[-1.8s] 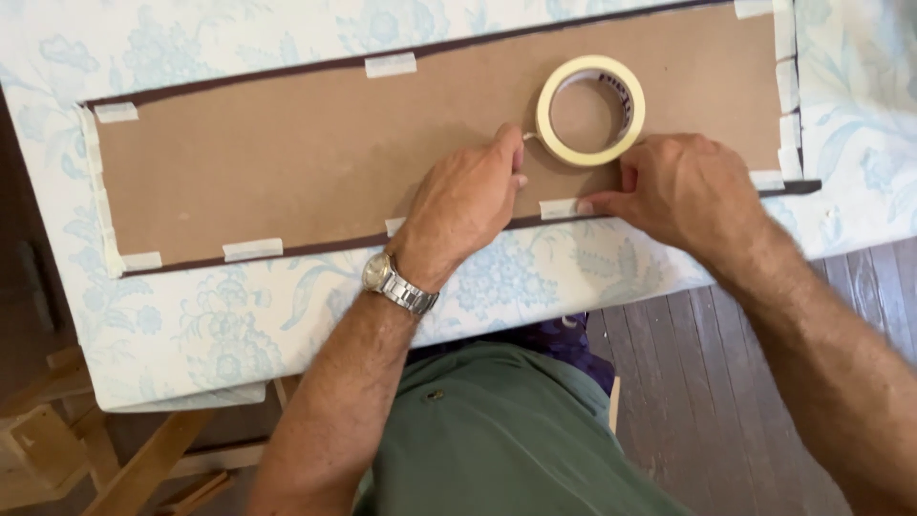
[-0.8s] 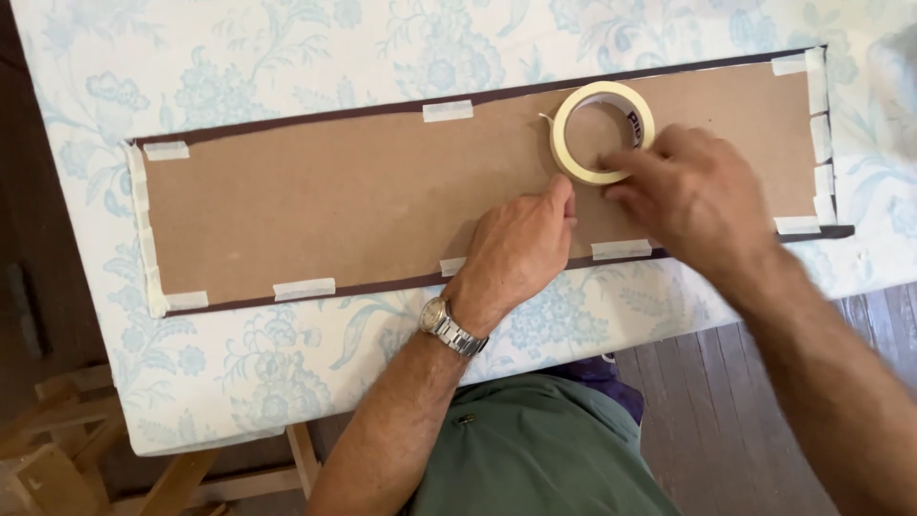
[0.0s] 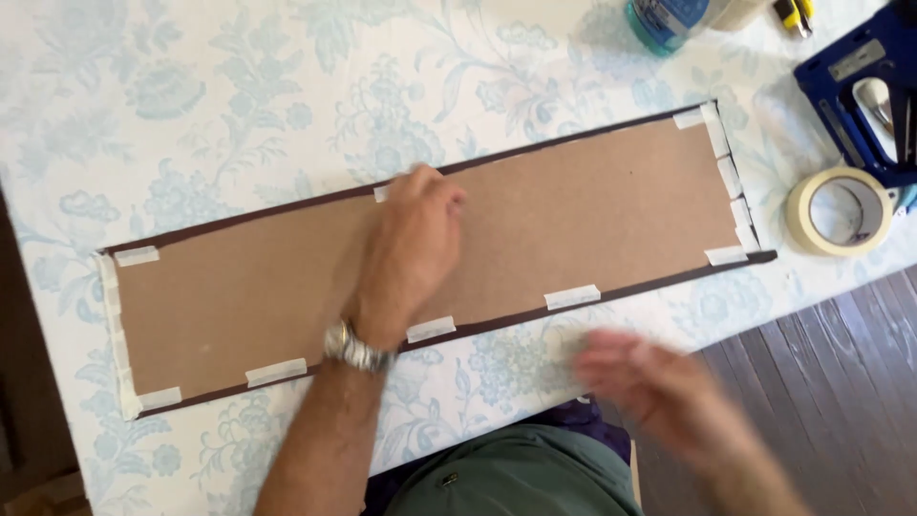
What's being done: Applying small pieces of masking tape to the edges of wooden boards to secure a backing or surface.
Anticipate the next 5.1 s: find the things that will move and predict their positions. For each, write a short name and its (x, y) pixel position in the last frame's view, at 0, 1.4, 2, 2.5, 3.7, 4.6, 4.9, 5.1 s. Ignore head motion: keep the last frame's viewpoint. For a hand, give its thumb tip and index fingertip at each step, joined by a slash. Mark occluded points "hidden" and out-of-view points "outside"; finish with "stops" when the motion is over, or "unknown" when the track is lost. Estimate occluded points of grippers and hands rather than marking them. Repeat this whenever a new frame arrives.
long brown board with dark edging: (437, 254) (403, 314) (576, 174) (178, 226) (406, 277) stops
roll of masking tape: (840, 212) (840, 212) (840, 212) (840, 212) (826, 201) (475, 415) (470, 426) (435, 412)
left hand: (454, 204)/(460, 205) outside/(520, 486) unknown
right hand: (632, 354)/(579, 343) (533, 463)/(534, 432) (613, 100)/outside (19, 125)/(29, 54) (798, 243)/(813, 228) (518, 427)/(494, 341) (502, 426)/(473, 363) (488, 420)/(452, 418)

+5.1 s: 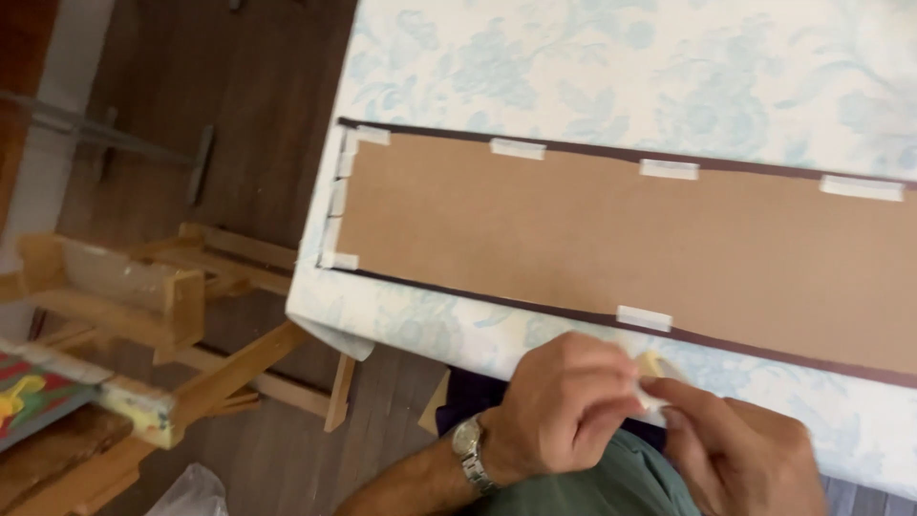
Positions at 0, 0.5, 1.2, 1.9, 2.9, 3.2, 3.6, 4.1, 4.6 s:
roll of masking tape: (653, 371) (658, 368) (775, 250) stops
small piece of masking tape: (648, 404) (561, 383) (465, 314) (454, 330) (454, 289) (457, 287) (454, 284) (459, 283) (461, 280)
left hand: (631, 392)/(627, 385) (608, 380)/(596, 387) (463, 307)/(456, 304) (445, 320)/(443, 313) (445, 287)/(446, 223) (451, 285)/(458, 242) (449, 275)/(454, 252) (430, 263)/(433, 246) (439, 278)/(437, 237)
right hand: (683, 412)/(650, 387) (631, 378)/(617, 375) (588, 319)/(593, 286) (483, 331)/(486, 325) (479, 288)/(501, 291) (481, 290)/(501, 293) (481, 284)/(501, 288) (444, 274)/(466, 252) (603, 267)/(645, 248)

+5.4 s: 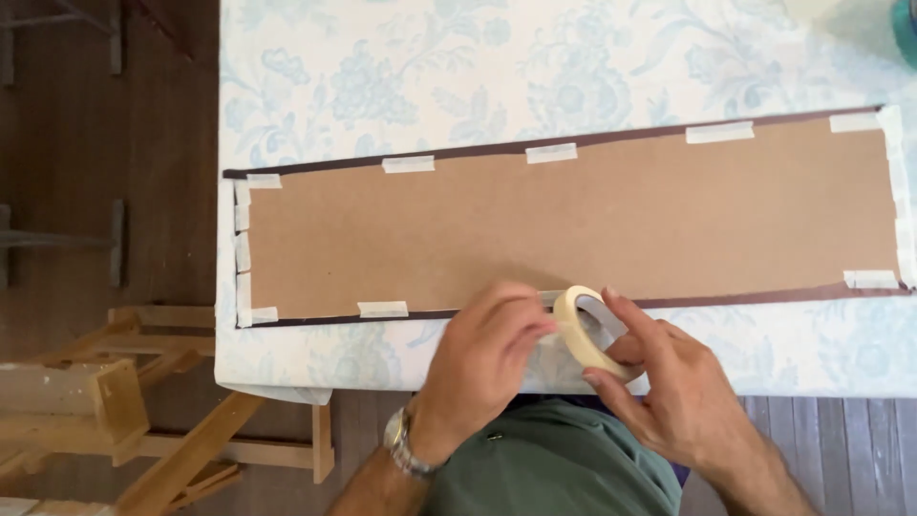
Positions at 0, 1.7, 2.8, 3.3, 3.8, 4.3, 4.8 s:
roll of masking tape: (598, 334) outside outside stops
small piece of masking tape: hidden (547, 294) (727, 336) (707, 340) (716, 320) (709, 301) (707, 297)
left hand: (534, 320)/(539, 319) (529, 296)/(506, 229) (713, 345)/(726, 313) (691, 350)/(700, 321) (688, 316)/(684, 287) (689, 306)/(680, 272) (685, 300)/(679, 269)
right hand: (593, 375)/(608, 301) (868, 321)/(887, 356) (723, 346)/(732, 336) (715, 340)/(721, 336) (721, 323)/(736, 322) (719, 300)/(736, 300) (715, 294)/(733, 295)

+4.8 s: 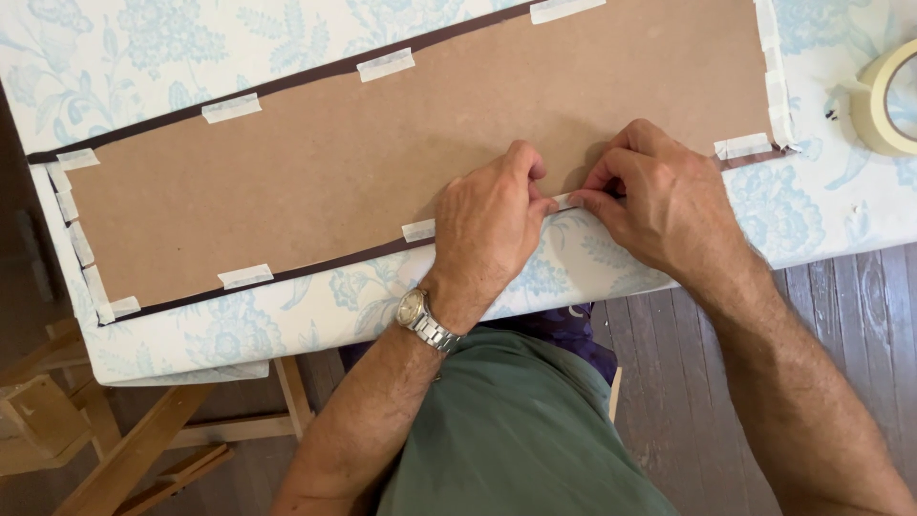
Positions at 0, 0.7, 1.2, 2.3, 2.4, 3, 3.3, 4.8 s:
roll of masking tape: (890, 99) (890, 99) (890, 99) (890, 99) (890, 99) (870, 134) (595, 251) (450, 2)
left hand: (552, 207)/(538, 176) (552, 199)/(539, 179) (545, 197)/(530, 170) (497, 170)/(489, 154) (498, 171)/(488, 156) (490, 180)/(492, 161) (534, 278)/(531, 216) (222, 274)/(172, 240)
right hand: (584, 195)/(602, 193) (580, 185)/(602, 190) (580, 188)/(603, 175) (616, 185)/(635, 109) (690, 128)/(748, 97) (848, 184)/(878, 169) (622, 314)/(621, 284) (405, 157)/(456, 175)

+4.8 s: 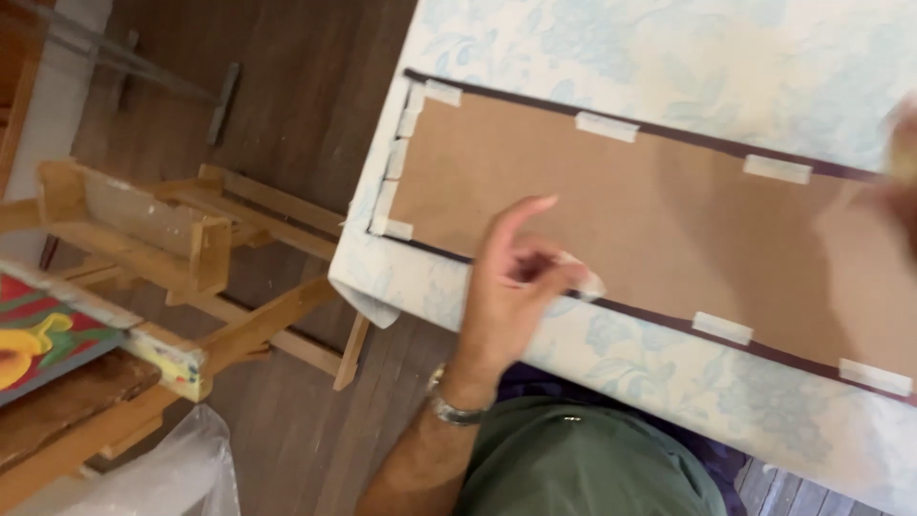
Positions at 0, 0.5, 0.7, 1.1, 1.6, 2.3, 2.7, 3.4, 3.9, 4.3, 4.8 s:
long brown board with dark edging: (731, 244) (731, 244) (731, 244) (751, 250) (743, 248) (908, 316) outside (617, 81) (620, 192) stops
roll of masking tape: (903, 151) (829, 65) (829, 65) (829, 65) (829, 65) (829, 65) (830, 64) (832, 61) outside stops
small piece of masking tape: (586, 282) (600, 311) (657, 381) (724, 370) (751, 370) (750, 408) (707, 497) (877, 71) outside (790, 305) (647, 328)
left hand: (578, 269)/(548, 214) (609, 313)/(599, 247) (621, 236)/(614, 184) (736, 153)/(747, 135) (746, 142)/(746, 148) (869, 206)/(837, 186) (811, 124)/(825, 101) outside/(531, 5) unknown
right hand: (774, 257)/(809, 298) (612, 341)/(612, 329) (670, 389)/(662, 392) (707, 420)/(729, 376) (731, 417)/(760, 380) (745, 430)/(747, 422) outside/(695, 490) (801, 174)/(903, 81) outside (728, 369)/(791, 314) (629, 389)/(667, 325)

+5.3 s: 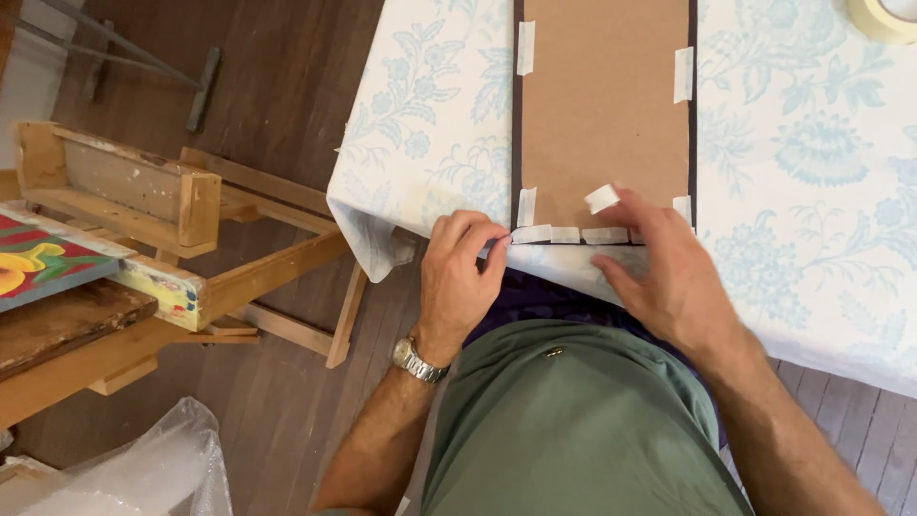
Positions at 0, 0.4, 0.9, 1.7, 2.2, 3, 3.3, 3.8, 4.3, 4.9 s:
small piece of masking tape: (602, 199) (586, 195) (530, 153) (533, 160) (536, 156) (515, 177) (517, 206) (521, 197) (529, 190) (533, 187)
left hand: (503, 238)/(506, 235) (512, 236)/(506, 239) (524, 234)/(512, 233) (516, 233)/(508, 236) (520, 234)/(513, 235) (517, 219)/(515, 224) (529, 229)/(511, 224) (512, 242)/(502, 227) (521, 236)/(513, 244) (505, 225)/(517, 241)
right hand: (600, 261)/(616, 187) (587, 243)/(596, 196) (537, 211)/(544, 155) (544, 209)/(546, 163) (547, 204)/(549, 160) (536, 222)/(528, 169) (562, 230)/(530, 187) (549, 230)/(535, 182) (549, 229)/(539, 178) (545, 230)/(540, 174)

